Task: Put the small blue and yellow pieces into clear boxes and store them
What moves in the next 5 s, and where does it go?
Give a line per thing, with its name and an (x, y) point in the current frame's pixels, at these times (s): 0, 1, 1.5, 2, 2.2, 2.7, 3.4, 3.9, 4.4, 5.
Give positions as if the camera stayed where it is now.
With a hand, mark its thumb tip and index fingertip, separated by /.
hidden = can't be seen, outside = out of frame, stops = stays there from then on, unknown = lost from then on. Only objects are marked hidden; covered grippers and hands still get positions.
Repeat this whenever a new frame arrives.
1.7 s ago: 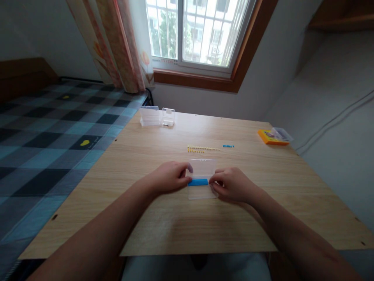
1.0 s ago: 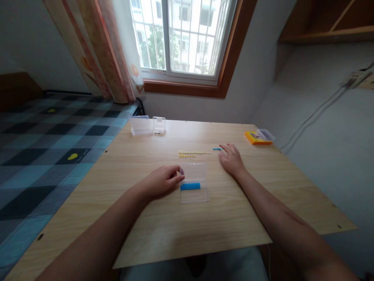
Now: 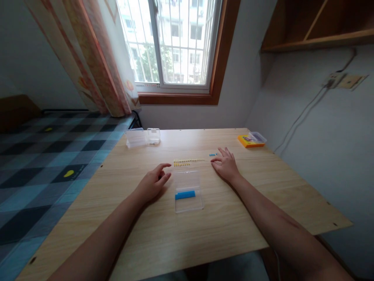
small blue piece: (213, 161) (213, 164) (212, 166) (195, 201) (193, 203) (193, 205) (198, 192) stops
left hand: (170, 173)/(171, 167) (168, 173)/(172, 168) (171, 174)/(173, 178) (177, 192)/(173, 195) stops
right hand: (214, 162)/(211, 161) (218, 164)/(216, 165) (213, 169)/(212, 171) (198, 201)/(196, 205) (197, 203)/(195, 208) (202, 206)/(196, 210) (201, 192)/(206, 198) stops

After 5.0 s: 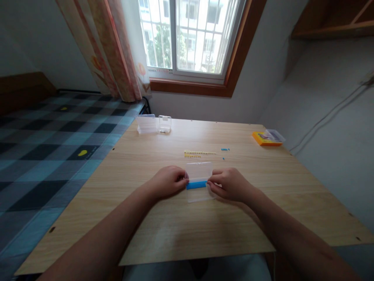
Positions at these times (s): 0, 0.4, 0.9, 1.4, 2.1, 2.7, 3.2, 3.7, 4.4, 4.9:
small blue piece: (224, 158) (224, 158) (223, 158) (216, 178) (204, 190) (204, 191) (206, 188) stops
right hand: (211, 183)/(214, 189) (232, 154)/(228, 155) (225, 158)/(223, 158) (219, 178)/(218, 181) (209, 191)/(207, 195) (212, 193)/(211, 198) (213, 193)/(211, 198) (212, 187)/(212, 191) (210, 187)/(210, 190) (212, 191)/(210, 196)

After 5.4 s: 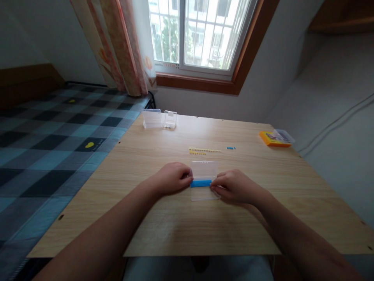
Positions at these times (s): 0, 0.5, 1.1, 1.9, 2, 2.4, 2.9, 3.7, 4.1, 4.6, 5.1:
small blue piece: hidden hidden hidden hidden hidden hidden hidden hidden (231, 156) (211, 186) (209, 190)
left hand: (191, 180)/(188, 183) (191, 180)/(188, 183) (191, 180)/(189, 183) (191, 180)/(188, 183) (191, 180)/(188, 183) (191, 180)/(188, 183) (192, 178)/(187, 181) (192, 169)/(188, 177) (191, 166)/(187, 176) (193, 177)/(190, 178) (193, 180)/(190, 179)
right hand: (215, 189)/(213, 193) (215, 188)/(213, 192) (216, 189)/(213, 192) (216, 188)/(213, 193) (216, 188)/(213, 193) (220, 182)/(220, 188) (233, 153)/(232, 148) (229, 156)/(229, 152) (232, 155)/(231, 157) (214, 187)/(211, 189) (216, 192)/(212, 195)

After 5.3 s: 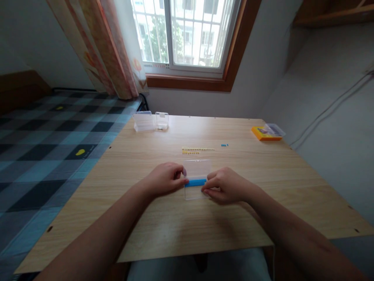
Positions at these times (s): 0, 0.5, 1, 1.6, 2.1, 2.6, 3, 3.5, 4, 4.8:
small blue piece: (203, 190) (207, 183) (207, 181) (207, 180) (205, 178) (206, 178) hidden hidden hidden hidden
small blue piece: hidden hidden hidden hidden hidden hidden hidden hidden (223, 152) (205, 185)
left hand: (187, 181)/(183, 181) (186, 182)/(182, 185) (186, 181)/(182, 185) (186, 181)/(182, 185) (186, 181)/(181, 185) (185, 180)/(182, 185) (187, 173)/(180, 184) (186, 168)/(180, 181) (185, 168)/(178, 183) (186, 178)/(180, 184)
right hand: (209, 192)/(207, 196) (212, 188)/(215, 193) (211, 183)/(213, 188) (210, 182)/(213, 187) (209, 179)/(208, 183) (212, 171)/(208, 172) (229, 150)/(227, 142) (222, 153)/(221, 145) (227, 152)/(225, 151) (210, 185)/(207, 189)

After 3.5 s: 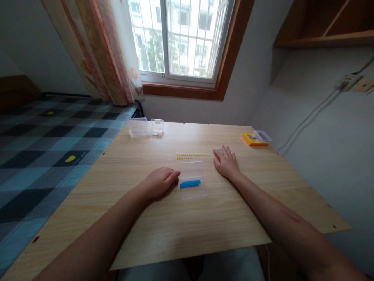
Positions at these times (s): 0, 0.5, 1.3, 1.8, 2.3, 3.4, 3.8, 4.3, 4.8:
small blue piece: hidden (216, 158) (199, 189) (198, 191) (202, 186) (201, 184) (201, 184) hidden hidden
left hand: (180, 173)/(175, 187) (179, 173)/(173, 188) (181, 183)/(174, 189) (180, 183)/(174, 188) (181, 182)/(177, 186) (181, 182)/(177, 187) (181, 182)/(178, 186) (181, 179)/(180, 183) (181, 178)/(179, 184)
right hand: (215, 158)/(214, 150) (220, 158)/(218, 156) (203, 189)/(201, 193) (204, 189)/(200, 193) (206, 188)/(205, 193) (205, 187)/(204, 190) (216, 165)/(214, 168) (217, 159)/(218, 149) (215, 159)/(215, 151)

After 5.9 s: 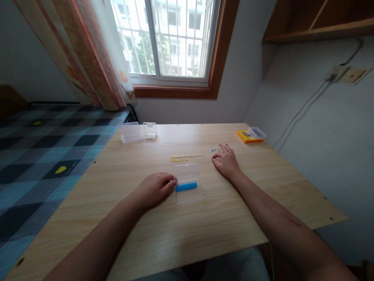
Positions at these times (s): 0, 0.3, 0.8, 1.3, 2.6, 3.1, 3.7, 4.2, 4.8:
small blue piece: (213, 158) (210, 166) (195, 191) (196, 194) (197, 187) (196, 187) hidden hidden hidden
right hand: (214, 159)/(213, 159) (212, 167)/(211, 169) (199, 193)/(196, 196) (202, 195)/(200, 200) (201, 189)/(203, 194) (202, 185)/(200, 188) (215, 159)/(216, 148) (212, 158)/(212, 152) (216, 158)/(216, 159)

